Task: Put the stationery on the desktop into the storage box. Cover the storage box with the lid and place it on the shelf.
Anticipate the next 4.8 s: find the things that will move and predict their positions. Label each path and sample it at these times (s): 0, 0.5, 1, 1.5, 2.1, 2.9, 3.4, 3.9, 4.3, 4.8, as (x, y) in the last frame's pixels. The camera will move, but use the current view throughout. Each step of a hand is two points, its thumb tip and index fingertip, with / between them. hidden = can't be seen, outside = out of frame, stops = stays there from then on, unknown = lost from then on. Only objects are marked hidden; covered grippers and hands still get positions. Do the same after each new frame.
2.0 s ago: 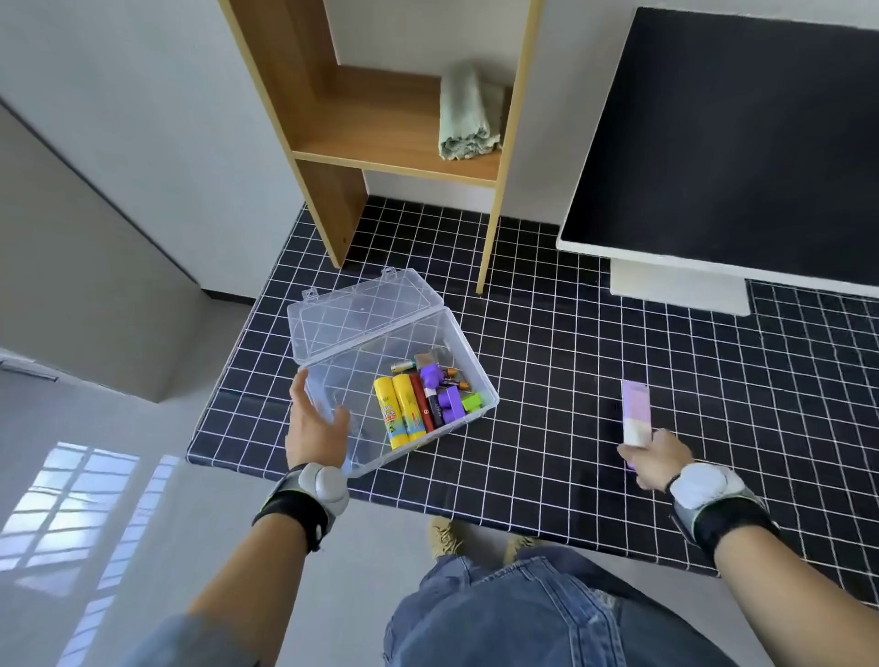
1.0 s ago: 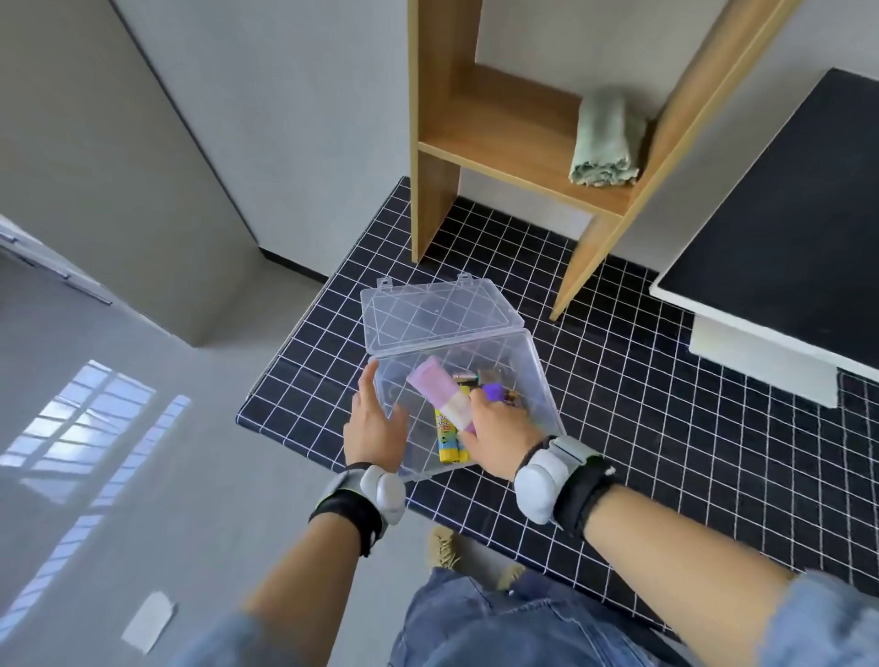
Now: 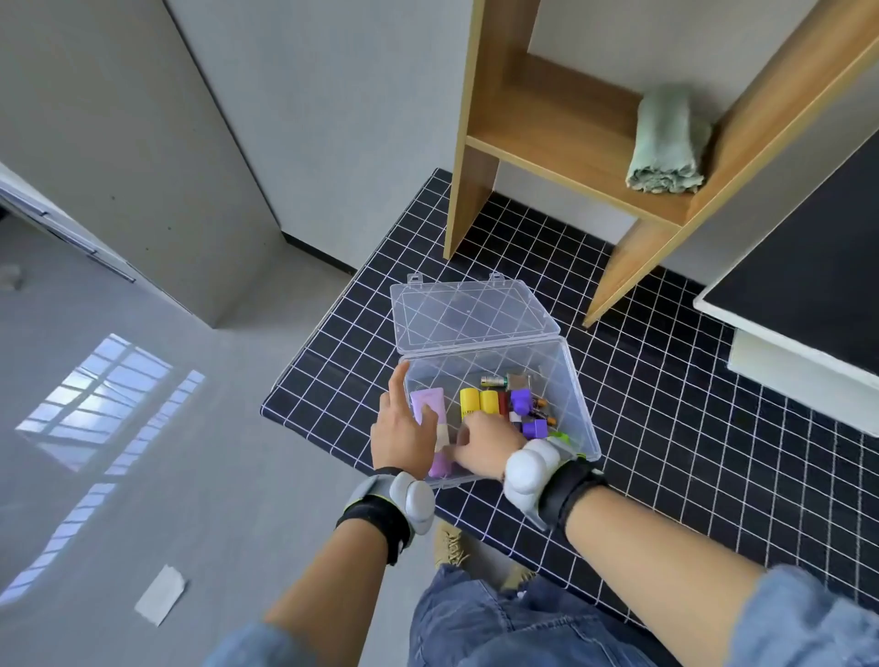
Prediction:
clear plastic storage box with hinged lid: (489, 381) (483, 386) (515, 425) (667, 531) (824, 570) (795, 555) (829, 557) outside outside outside
pink-purple tube with white label: (434, 430) (435, 431) (467, 472) (647, 604) outside outside stops
left hand: (424, 406)/(405, 360) (423, 406)/(395, 364) (432, 429)/(431, 444) (566, 508)/(567, 525) (726, 504)/(713, 523) (771, 412)/(722, 394) (841, 412)/(772, 392) outside outside (867, 530)/(841, 505)
right hand: (443, 449)/(463, 451) (589, 415)/(593, 409) (624, 469)/(621, 481) (779, 605)/(775, 616) outside outside outside outside outside outside

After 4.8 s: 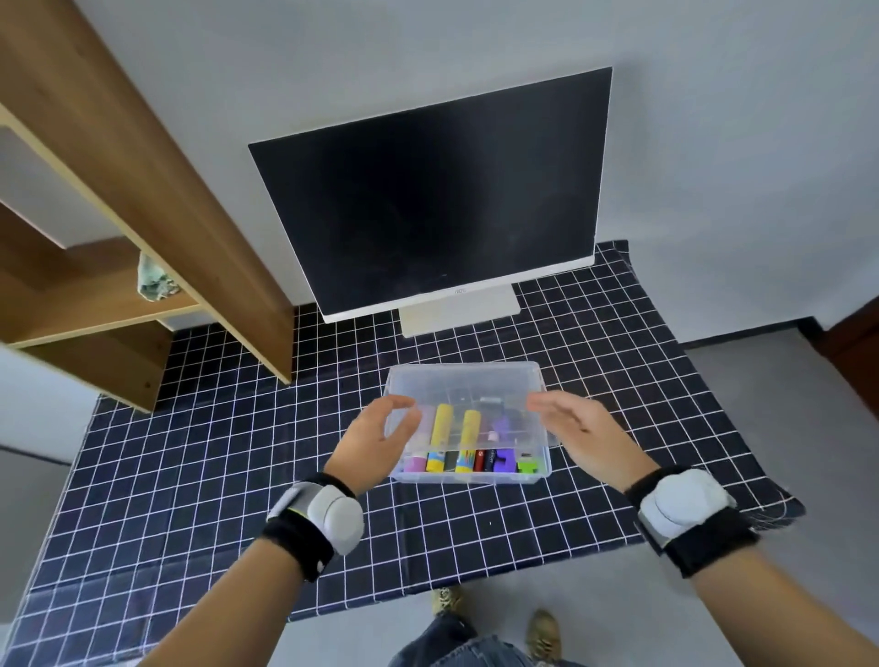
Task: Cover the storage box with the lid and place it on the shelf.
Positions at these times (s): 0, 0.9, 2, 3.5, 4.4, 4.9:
clear plastic storage box with hinged lid: (467, 424) (464, 423) (463, 431) (165, 441) (182, 383) (170, 373)
pink-purple tube with white label: (418, 441) (418, 441) (412, 455) (5, 475) (43, 397) (27, 383)
left hand: (416, 413)/(415, 403) (427, 487)/(419, 429) (404, 417)/(399, 430) (76, 444)/(104, 459) (111, 395)/(112, 408) (161, 385)/(178, 387)
right hand: (543, 419)/(525, 403) (518, 486)/(511, 434) (525, 460)/(515, 447) (222, 453)/(238, 437) (231, 399)/(250, 391) (225, 412)/(251, 403)

